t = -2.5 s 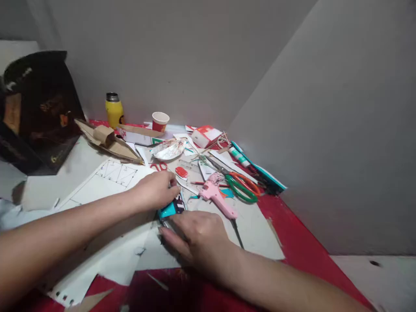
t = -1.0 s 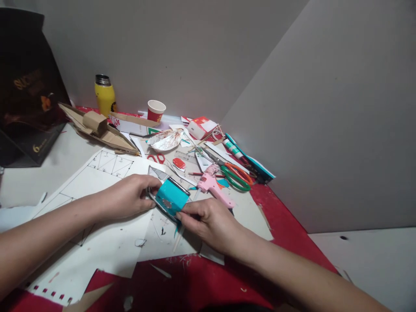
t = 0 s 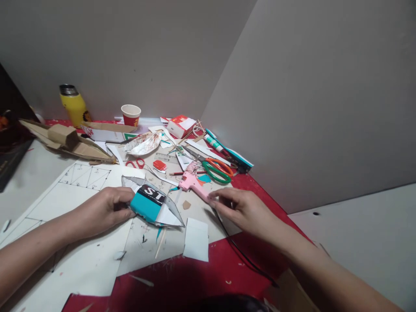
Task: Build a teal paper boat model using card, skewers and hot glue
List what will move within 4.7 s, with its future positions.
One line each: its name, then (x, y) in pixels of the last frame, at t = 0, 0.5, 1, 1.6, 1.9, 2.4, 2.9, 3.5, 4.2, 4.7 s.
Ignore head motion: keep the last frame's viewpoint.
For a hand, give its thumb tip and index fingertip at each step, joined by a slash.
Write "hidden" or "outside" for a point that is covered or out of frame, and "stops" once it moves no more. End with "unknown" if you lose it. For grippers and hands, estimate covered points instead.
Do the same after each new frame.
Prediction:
teal and white paper boat: (150, 204) (151, 205) (151, 204) (149, 204) (153, 204) (116, 222) (111, 227) (121, 214) stops
pink hot glue gun: (194, 184) (195, 180) (251, 165) (218, 168) (224, 167) stops
pointed white card cutout with green print: hidden hidden (215, 152) (190, 206) (190, 206) (184, 207) (201, 164) stops
left hand: (138, 209)/(143, 215) (136, 216)/(138, 216) (134, 213)/(139, 214) (124, 174)/(122, 175) (139, 183)/(127, 191) (121, 182)/(116, 188) (125, 187)/(115, 195) (99, 159)/(98, 166) (104, 141)/(96, 158) (105, 157)/(111, 156)
right hand: (212, 200)/(208, 198) (206, 191)/(203, 178) (250, 174)/(244, 177) (225, 175)/(220, 164) (223, 181)/(218, 172) (191, 195)/(177, 179) (204, 156)/(197, 143) (188, 168)/(189, 172) (158, 129)/(159, 127) (127, 115)/(127, 110)

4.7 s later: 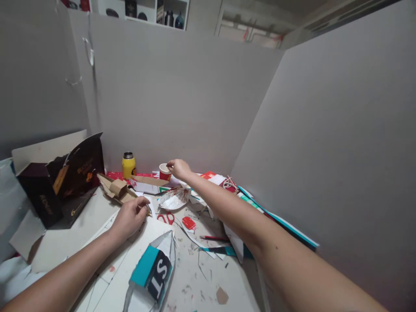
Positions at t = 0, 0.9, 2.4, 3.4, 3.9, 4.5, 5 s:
short thin wooden skewer: hidden hidden (172, 209) (217, 291) outside outside outside
left hand: (147, 207)/(151, 207) (146, 209)/(151, 210) (177, 225)/(173, 230) unknown
right hand: (167, 171)/(167, 167) (167, 172)/(166, 168) (172, 212)/(171, 208) (202, 279)/(206, 292) outside outside outside

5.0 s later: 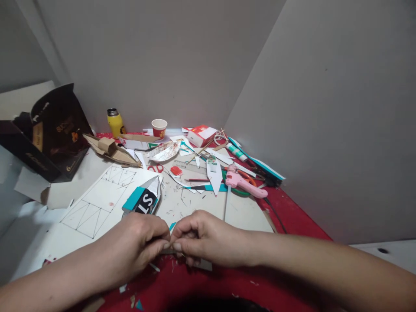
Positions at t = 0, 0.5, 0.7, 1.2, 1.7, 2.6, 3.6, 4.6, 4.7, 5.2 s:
teal and white paper boat: (142, 201) (142, 201) (142, 201) (142, 201) (138, 200) (138, 197) (138, 193) (144, 198) stops
short thin wooden skewer: (171, 244) (178, 241) (184, 218) (179, 193) (157, 192) (155, 192) (156, 194) hidden hidden hidden
left hand: (165, 241)/(162, 254) (165, 237)/(163, 254) (162, 270)/(168, 282) (147, 235)/(147, 235) (152, 212)/(148, 225) (142, 217)/(139, 219) (135, 212)/(136, 220) (142, 217)/(144, 218) (143, 217)/(143, 220) (141, 218)/(145, 215)
right hand: (173, 248)/(175, 256) (169, 230)/(176, 236) (178, 207)/(182, 213) (177, 189)/(183, 191) (158, 186)/(163, 186) (156, 185)/(159, 186) (158, 189)/(160, 192) (155, 203)/(156, 205) (155, 203)/(156, 205) (154, 208)/(154, 214)

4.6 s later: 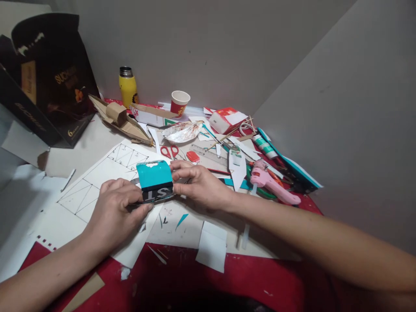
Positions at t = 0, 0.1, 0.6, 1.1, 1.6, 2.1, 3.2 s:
teal and white paper boat: (155, 182) (155, 183) (158, 182) (158, 181) (161, 181) (161, 198) (153, 187)
left hand: (150, 202)/(152, 204) (151, 203)/(151, 206) (150, 203)/(154, 201) (153, 203)/(153, 205) (152, 203)/(154, 209) (146, 210)/(154, 208) (142, 200)/(143, 210)
right hand: (168, 190)/(170, 192) (167, 189)/(169, 192) (166, 194)/(166, 202) (170, 193)/(168, 201) (171, 194)/(163, 202) (186, 201)/(191, 211) (117, 121)/(95, 106)

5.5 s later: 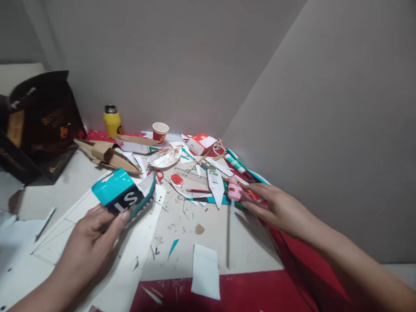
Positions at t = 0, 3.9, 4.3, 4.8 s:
teal and white paper boat: (122, 198) (161, 253) stops
pink hot glue gun: (237, 191) (220, 248) stops
left hand: (127, 216)/(123, 233) (162, 285)/(154, 282) unknown
right hand: (244, 200)/(238, 189) (210, 258)/(191, 243) unknown

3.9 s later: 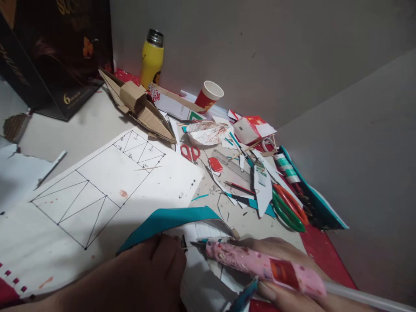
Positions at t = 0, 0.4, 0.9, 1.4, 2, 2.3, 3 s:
pink hot glue gun: (263, 267) (264, 267) (265, 267) (262, 263) (262, 266) (245, 260) (246, 264)

